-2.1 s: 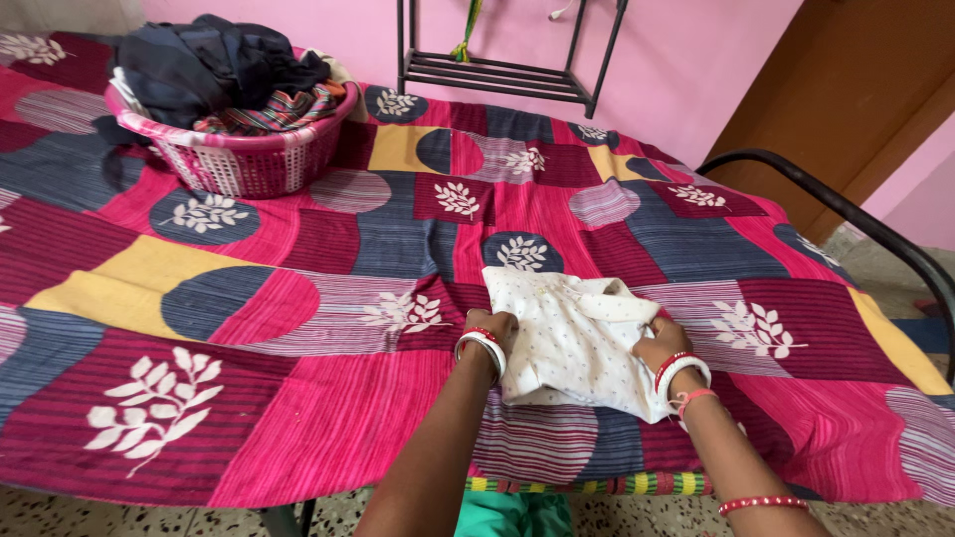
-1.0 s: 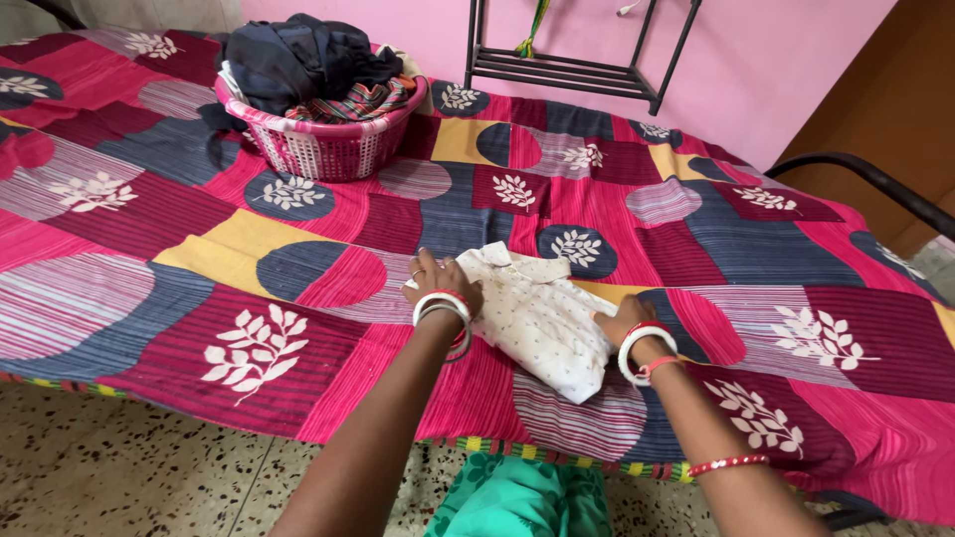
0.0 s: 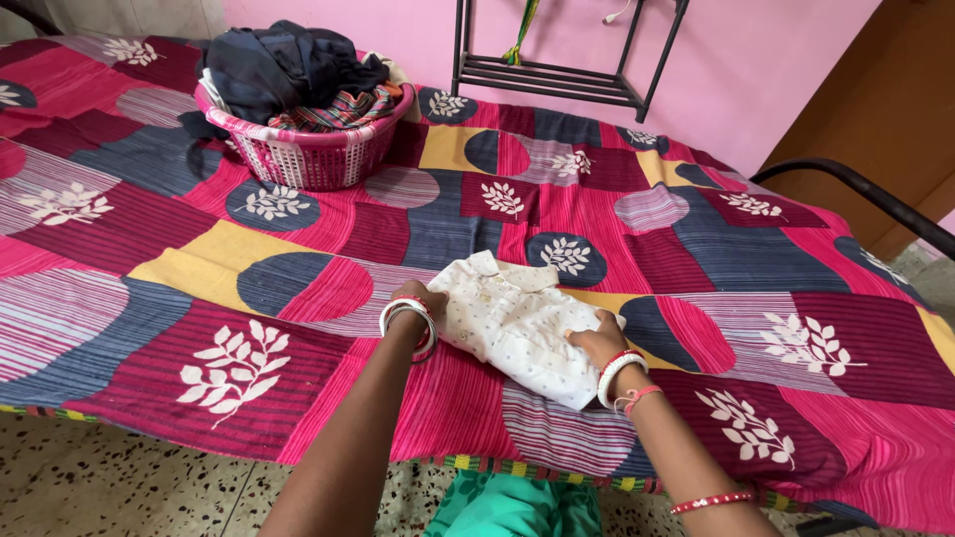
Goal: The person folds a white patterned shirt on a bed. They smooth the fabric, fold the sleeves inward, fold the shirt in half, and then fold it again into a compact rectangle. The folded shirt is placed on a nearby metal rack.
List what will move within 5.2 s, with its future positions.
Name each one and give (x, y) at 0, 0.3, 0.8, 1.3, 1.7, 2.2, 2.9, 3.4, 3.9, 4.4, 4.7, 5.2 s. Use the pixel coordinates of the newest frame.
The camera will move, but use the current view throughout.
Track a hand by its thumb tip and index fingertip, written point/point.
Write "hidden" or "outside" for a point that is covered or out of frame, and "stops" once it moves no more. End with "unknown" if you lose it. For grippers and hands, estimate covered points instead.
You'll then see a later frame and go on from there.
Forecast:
white patterned shirt: (515, 325) (520, 322) (519, 330) (528, 340) (525, 338) (525, 337) (525, 333) (526, 336) (526, 331) (522, 342) (533, 335) (530, 335)
left hand: (446, 296)/(426, 301) (449, 294)/(439, 298) (455, 329)/(440, 324) (493, 312)/(488, 283) (501, 328)/(497, 308) (499, 328)/(495, 300) (503, 326)/(497, 302) (506, 321)/(503, 301) (505, 316)/(494, 278) (479, 321)/(466, 302) (463, 308)/(432, 300) (443, 310)/(419, 308)
right hand: (567, 337)/(594, 314) (572, 332)/(592, 290) (607, 350)/(596, 324) (556, 337)/(551, 328) (555, 319)/(546, 317) (527, 312)/(514, 289) (529, 305)/(521, 285) (534, 308)/(522, 293) (542, 304)/(543, 275) (564, 320)/(561, 305) (614, 335)/(625, 329) (585, 348)/(610, 350)

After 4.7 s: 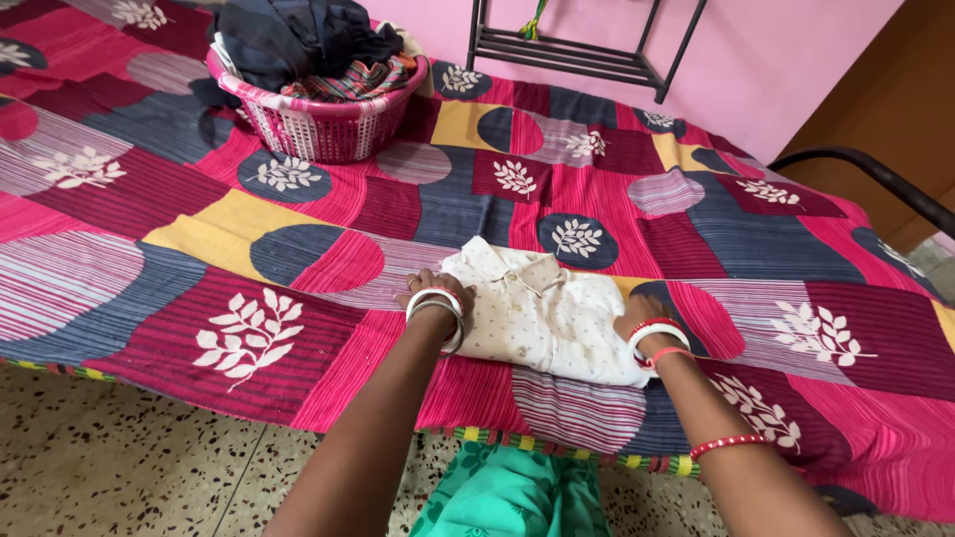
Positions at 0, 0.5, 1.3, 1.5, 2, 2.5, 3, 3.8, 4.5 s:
white patterned shirt: (540, 316) (537, 317) (538, 295) (537, 288) (538, 290) (570, 267) (583, 229) (660, 31) outside
left hand: (472, 287)/(441, 278) (451, 288)/(427, 286) (467, 259)/(441, 245) (465, 260)/(440, 243) (465, 265)/(446, 248) (491, 250)/(481, 235) (510, 216)/(508, 201) outside outside
right hand: (621, 320)/(632, 314) (592, 331)/(615, 335) (599, 305)/(616, 305) (600, 300)/(615, 299) (602, 298)/(625, 295) (624, 286)/(651, 280) (626, 248)/(645, 237) (704, 55)/(727, 52) outside

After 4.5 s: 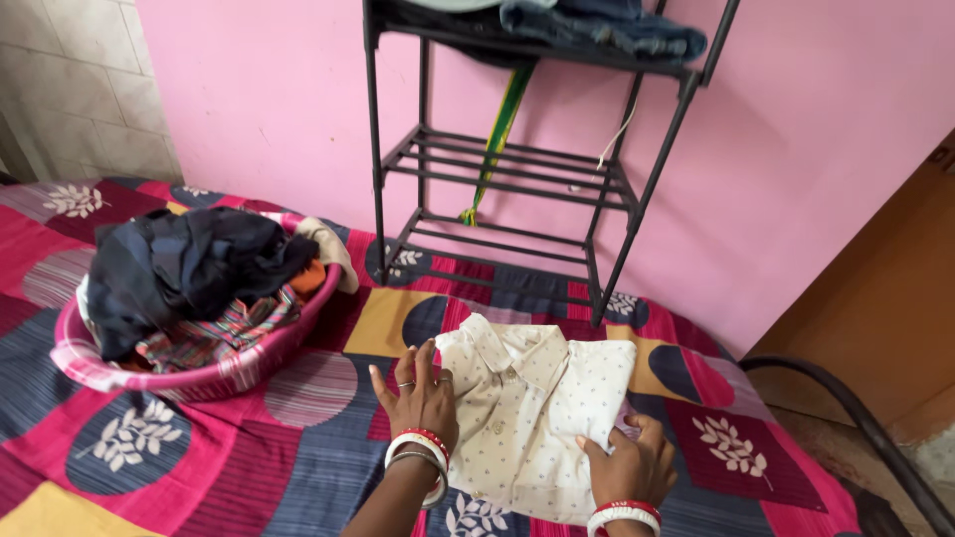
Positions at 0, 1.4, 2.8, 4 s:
white patterned shirt: (530, 418) (578, 277) (538, 251) (491, 242)
left hand: (443, 392)/(443, 380) (484, 262)/(486, 249) (457, 235)/(459, 223) (433, 233)/(437, 219)
right hand: (579, 444)/(602, 434) (630, 299)/(656, 295) (584, 272)/(609, 270) (523, 245)/(535, 249)

